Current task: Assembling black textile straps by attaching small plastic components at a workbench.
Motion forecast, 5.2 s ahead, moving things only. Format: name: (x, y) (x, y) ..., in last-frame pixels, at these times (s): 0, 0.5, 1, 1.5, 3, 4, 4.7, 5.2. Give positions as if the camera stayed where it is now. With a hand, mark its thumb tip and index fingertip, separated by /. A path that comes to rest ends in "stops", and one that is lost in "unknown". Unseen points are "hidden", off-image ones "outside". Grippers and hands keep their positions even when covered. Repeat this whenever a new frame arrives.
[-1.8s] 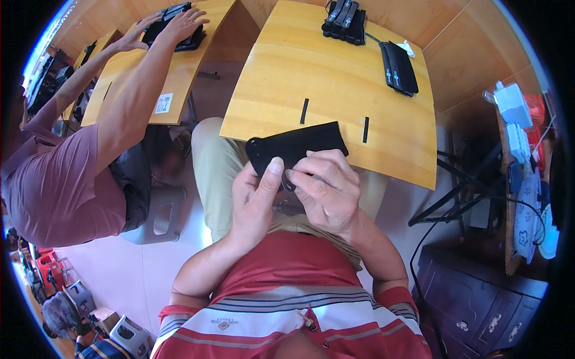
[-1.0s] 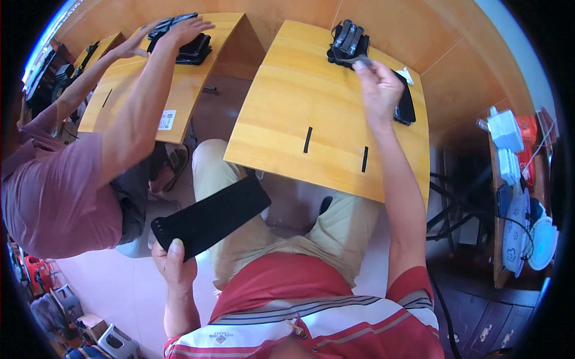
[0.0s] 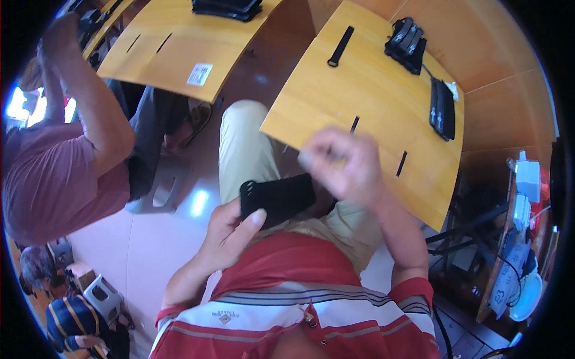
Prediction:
bundle of black straps: (279, 199) (294, 222) (291, 221) (287, 200) (287, 202) (275, 195) stops
left hand: (257, 212)/(269, 204) (285, 229)/(296, 240) (284, 235)/(297, 245) (290, 236)/(299, 240) (293, 240)/(300, 238) (279, 232)/(289, 232) (276, 225)/(282, 229) (273, 225)/(281, 228)
right hand: (311, 148)/(311, 145) (302, 245)/(306, 234) (308, 240)/(309, 236) (304, 242)/(308, 227) (306, 239)/(311, 230) (301, 231)/(301, 228) stops

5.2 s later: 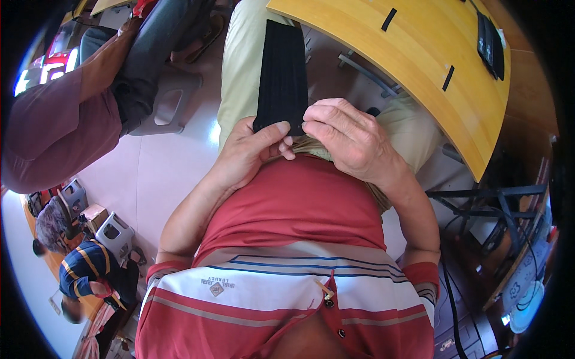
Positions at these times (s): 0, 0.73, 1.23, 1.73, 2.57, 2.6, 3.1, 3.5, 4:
bundle of black straps: (282, 79) (318, 97) (326, 90) (314, 86) (316, 79) (316, 77) (270, 79) (236, 111) (264, 107)
black buckle strap: hidden hidden hidden (321, 100) (329, 94) (329, 94) (469, 93) hidden outside
left hand: (279, 122)/(290, 128) (315, 120)/(313, 111) (314, 113)/(315, 106) (305, 108)/(305, 105) (318, 102)/(308, 104) (318, 100)/(309, 102) (161, 116)/(175, 116) (180, 125)/(188, 127) (226, 111)/(226, 127)
right hand: (320, 132)/(314, 126) (331, 109)/(323, 119) (328, 109)/(328, 110) (330, 101)/(321, 106) (329, 101)/(328, 95) (330, 101)/(329, 95) (536, 110)/(525, 100) unknown

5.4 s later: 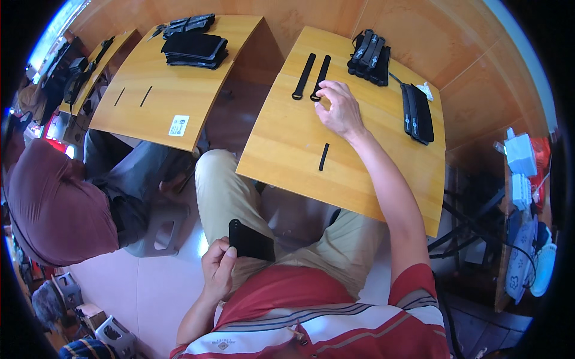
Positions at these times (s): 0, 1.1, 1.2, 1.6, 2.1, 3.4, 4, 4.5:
bundle of black straps: (251, 241) (280, 250) (282, 250) (279, 252) (291, 252) (293, 238) stops
left hand: (233, 249)/(230, 256) (275, 255)/(279, 264) (276, 257)/(281, 264) (275, 259)/(281, 264) (288, 254)/(279, 234) (289, 254)/(283, 251) (284, 254)/(281, 247) (283, 252)/(281, 250)
right hand: (320, 101)/(323, 96) (297, 267)/(295, 265) (296, 267)/(297, 262) (296, 267)/(296, 265) (309, 247)/(306, 250) (299, 256)/(300, 253) (295, 255)/(299, 253) (295, 254)/(297, 249)

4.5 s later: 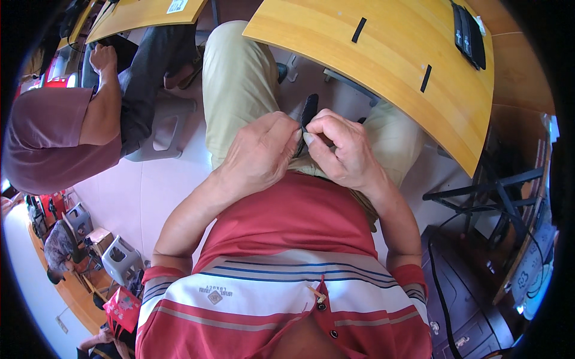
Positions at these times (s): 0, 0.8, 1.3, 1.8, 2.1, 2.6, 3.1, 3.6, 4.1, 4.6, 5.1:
bundle of black straps: (308, 114) (297, 103) (291, 121) (205, 119) (222, 131) (245, 133) (273, 129) (293, 133) (308, 141) (309, 129) (308, 124)
black buckle strap: hidden (312, 117) (308, 136) (473, 51) (294, 11) (302, 14) (293, 18) stops
left hand: (295, 134)/(293, 132) (297, 131)/(293, 129) (286, 132)/(287, 147) (156, 135)/(175, 126) (183, 142)/(203, 134) (218, 142)/(233, 137) (268, 131)/(285, 140) (295, 131)/(300, 148) (310, 134)/(307, 150) (316, 142)/(309, 151) (305, 143)/(302, 139)
right hand: (311, 139)/(314, 133) (306, 123)/(309, 120) (319, 135)/(317, 135) (498, 77)/(494, 62) (294, 40)/(289, 36) (285, 49)/(290, 34) (281, 154)/(284, 131) (307, 157)/(309, 146) (324, 151)/(319, 152) (323, 146)/(320, 147) (318, 138)/(318, 137)

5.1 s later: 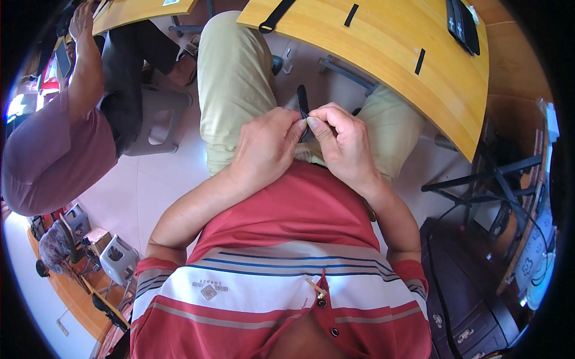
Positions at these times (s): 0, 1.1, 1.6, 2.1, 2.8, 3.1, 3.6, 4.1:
bundle of black straps: (303, 106) (309, 100) (311, 101) (273, 111) (271, 125) (271, 122) (281, 116) (296, 107)
black buckle strap: hidden hidden (325, 120) (470, 116) outside outside (317, 8) (317, 8)
left hand: (301, 125)/(298, 121) (301, 110)/(303, 117) (316, 111)/(315, 123) (212, 118)/(230, 122) (241, 128)/(251, 140) (244, 125)/(254, 136) (264, 120)/(270, 133) (288, 98)/(303, 121)
right hand: (313, 119)/(314, 119) (313, 124)/(316, 108) (321, 122)/(322, 117) (519, 124)/(512, 113) outside (306, 23)/(307, 16) (308, 46)/(312, 27) (306, 125)/(307, 111)

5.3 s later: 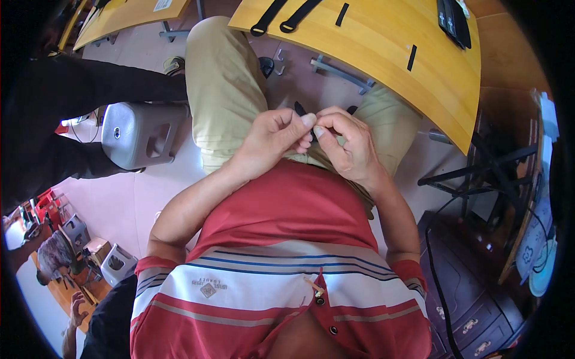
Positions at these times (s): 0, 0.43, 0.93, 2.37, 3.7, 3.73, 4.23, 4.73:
bundle of black straps: (304, 115) (304, 116) (306, 115) (292, 132) (331, 133) (330, 133) (322, 130) (326, 117)
black buckle strap: hidden hidden (322, 122) (475, 94) (463, 107) stops
left hand: (307, 118)/(306, 135) (307, 131)/(297, 136) (305, 128)/(301, 133) (260, 130)/(268, 142) (323, 114)/(323, 136) (324, 114)/(323, 136) (323, 130)/(314, 145) (318, 138)/(309, 137)
right hand: (320, 131)/(320, 128) (319, 129)/(318, 129) (315, 124)/(312, 118) (454, 107)/(457, 103) (328, 149)/(338, 130) (327, 149)/(337, 131) (328, 150)/(335, 138) (326, 153)/(334, 134)

